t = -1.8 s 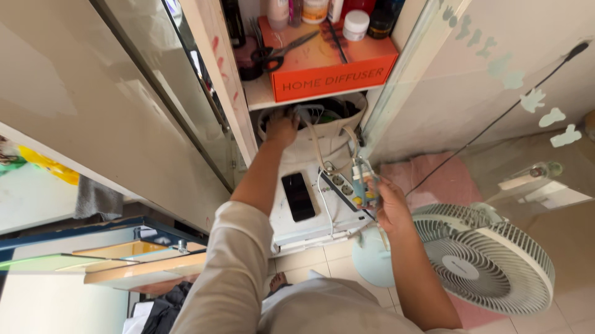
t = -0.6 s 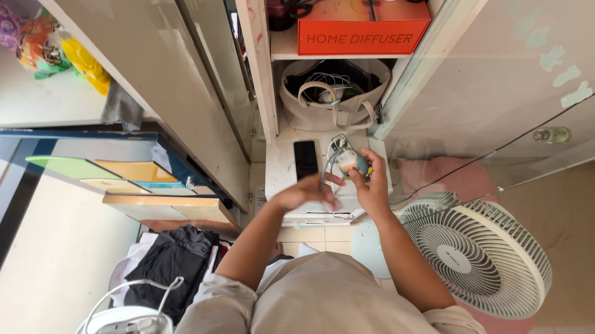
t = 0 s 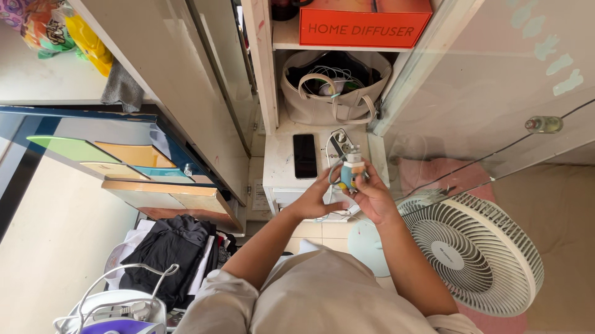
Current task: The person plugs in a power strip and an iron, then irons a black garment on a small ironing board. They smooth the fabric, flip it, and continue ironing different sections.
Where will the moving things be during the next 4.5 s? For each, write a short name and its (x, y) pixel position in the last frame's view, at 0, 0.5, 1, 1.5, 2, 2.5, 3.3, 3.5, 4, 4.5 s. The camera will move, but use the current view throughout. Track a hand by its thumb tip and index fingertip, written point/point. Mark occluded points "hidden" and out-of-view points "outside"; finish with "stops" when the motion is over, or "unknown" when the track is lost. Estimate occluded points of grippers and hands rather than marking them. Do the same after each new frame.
blue and yellow phone charger with cable: (351, 173) (336, 198) (350, 171) (370, 121) (359, 150) (354, 148) (355, 145) (356, 149) (353, 142) (352, 143)
left hand: (342, 192)/(340, 168) (299, 147)/(300, 153) (293, 181)/(297, 178) (305, 201)/(312, 203) (293, 180)/(298, 182) (302, 177)/(308, 177) (312, 174)/(316, 176) (311, 173)/(316, 175) (326, 135)/(332, 142) (322, 144)/(343, 162)
right hand: (360, 178)/(357, 160) (339, 206)/(338, 176) (358, 169)/(354, 170) (367, 119)/(374, 127) (355, 156)/(369, 156) (348, 152)/(360, 153) (354, 156)/(358, 157) (353, 158)/(358, 160) (333, 180)/(337, 169) (358, 143)/(349, 149)

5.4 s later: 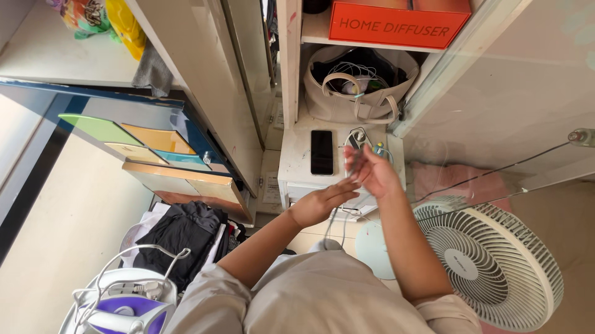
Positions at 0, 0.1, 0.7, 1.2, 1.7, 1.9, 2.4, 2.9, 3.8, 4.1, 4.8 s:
smartphone in illustrated case: (322, 152) (322, 152) (320, 149) (324, 152) (354, 117) (357, 113) (351, 111) (347, 108) (346, 113) (344, 113) (348, 109)
left hand: (331, 199)/(352, 191) (328, 201)/(346, 193) (335, 161)/(306, 148) (332, 146)/(330, 157) (342, 104)/(368, 121) (340, 102)/(372, 114) (337, 106)/(366, 107) (337, 112)/(365, 100) (336, 111)/(357, 105) (335, 110)/(356, 105) (343, 108)/(366, 107)
right hand: (368, 144)/(348, 149) (378, 138)/(362, 138) (381, 154)/(373, 154) (375, 168)/(371, 168) (384, 151)/(382, 148) (370, 151)/(368, 151) (370, 149)/(366, 152) (376, 155)/(371, 156) (373, 154)/(381, 139) (374, 151)/(369, 155) (376, 148)/(363, 157)

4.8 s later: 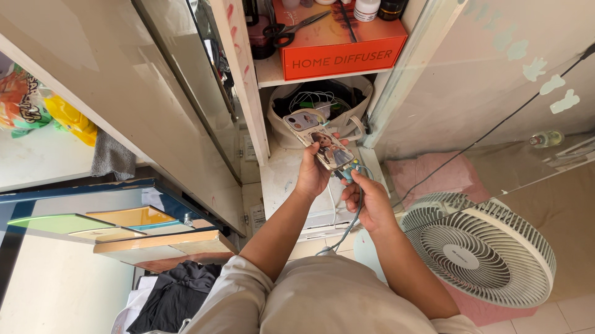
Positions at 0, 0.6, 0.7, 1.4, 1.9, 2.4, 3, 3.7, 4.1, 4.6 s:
smartphone in illustrated case: (320, 140) (318, 138) (320, 138) (309, 140) (315, 142) (332, 88) (341, 5) (327, 17) (327, 16) (332, 9)
left hand: (315, 142)/(336, 134) (318, 145)/(336, 135) (319, 144)/(337, 135) (310, 146)/(328, 138) (317, 150)/(333, 144) (328, 92)/(347, 91) (317, 43)/(308, 23) (301, 42)/(290, 19) (303, 60)/(291, 25) (282, 184)/(263, 167)
right hand: (356, 172)/(345, 182) (355, 174)/(347, 181) (355, 174)/(347, 180) (345, 173)/(335, 183) (343, 175)/(335, 183) (347, 121)/(350, 102) (351, 49)/(362, 14) (349, 47)/(348, 7) (349, 43)/(354, 2) (295, 177)/(293, 168)

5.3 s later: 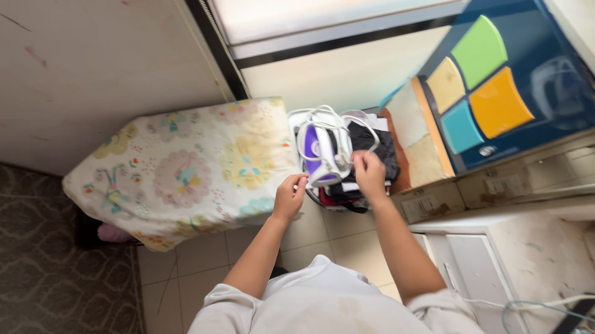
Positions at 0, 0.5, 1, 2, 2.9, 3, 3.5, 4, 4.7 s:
black and white power strip: (575, 317) (575, 317) (575, 317) (575, 317) (575, 317) (575, 317) (575, 317) (575, 317) (521, 315)
white iron cord with plug: (342, 156) (347, 138) (378, 135) (415, 207) (445, 295) (469, 308) outside (558, 294) (541, 261)
left hand: (305, 179)/(308, 177) (310, 150)/(307, 145) (322, 129)/(327, 109) (349, 141)/(341, 138) (392, 250)/(412, 235) (404, 247)/(410, 240) (440, 238)/(440, 230) (524, 285)/(530, 283) (533, 248)/(523, 252)
right hand: (357, 160)/(354, 159) (348, 137)/(348, 137) (352, 152)/(348, 144) (403, 216)/(404, 198) (468, 271)/(459, 260) (494, 298)/(484, 281) outside (546, 291)/(528, 282) (507, 288)/(510, 283)

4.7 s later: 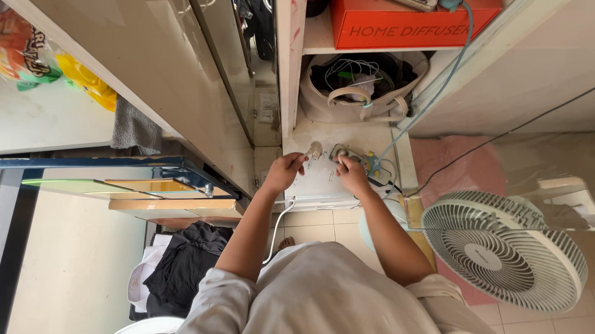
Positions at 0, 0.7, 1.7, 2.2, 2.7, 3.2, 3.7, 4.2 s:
black and white power strip: (361, 164) (356, 171) (348, 174) (348, 172) (347, 171) (347, 173) (346, 178) (346, 178)
white iron cord with plug: (315, 150) (308, 141) (327, 142) (326, 142) (326, 140) (327, 141) (339, 157) (330, 168)
white plug with thin cord: (341, 154) (338, 167) (350, 157) (355, 171) (352, 170) (351, 173) (351, 165) (351, 165)
left hand: (303, 157)/(306, 160) (320, 163)/(312, 156) (331, 180)/(321, 155) (332, 179)/(321, 155) (331, 179)/(320, 155) (331, 181)/(321, 156) (326, 157)/(324, 161) (315, 176)/(314, 176)
right hand: (339, 165)/(336, 160) (344, 171)/(343, 162) (357, 157)/(353, 158) (363, 167)/(359, 168) (361, 169)/(357, 170) (355, 178)/(352, 175) (346, 169)/(342, 150) (333, 176)/(329, 166)

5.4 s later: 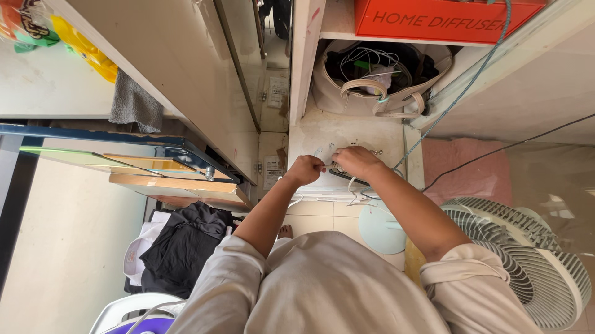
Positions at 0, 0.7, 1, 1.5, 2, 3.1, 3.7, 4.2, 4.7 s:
black and white power strip: (353, 173) (360, 173) (361, 172) (367, 160) (365, 161) (328, 163) stops
purple and white iron: (144, 328) hidden hidden hidden hidden outside (174, 303) (174, 307) (165, 316)
white iron cord with plug: (337, 161) (347, 162) (351, 164) (334, 140) stops
left hand: (319, 168)/(324, 169) (339, 170)/(331, 174) (341, 167)/(334, 168) (334, 145)/(329, 145) (330, 149)/(325, 139) outside outside outside outside
right hand: (345, 166)/(340, 163) (352, 165)/(353, 166) (356, 161)/(358, 159) (387, 184)/(397, 175) (392, 182)/(398, 171) outside (167, 302)/(144, 289) (167, 313)/(133, 286) (177, 317)/(116, 309)

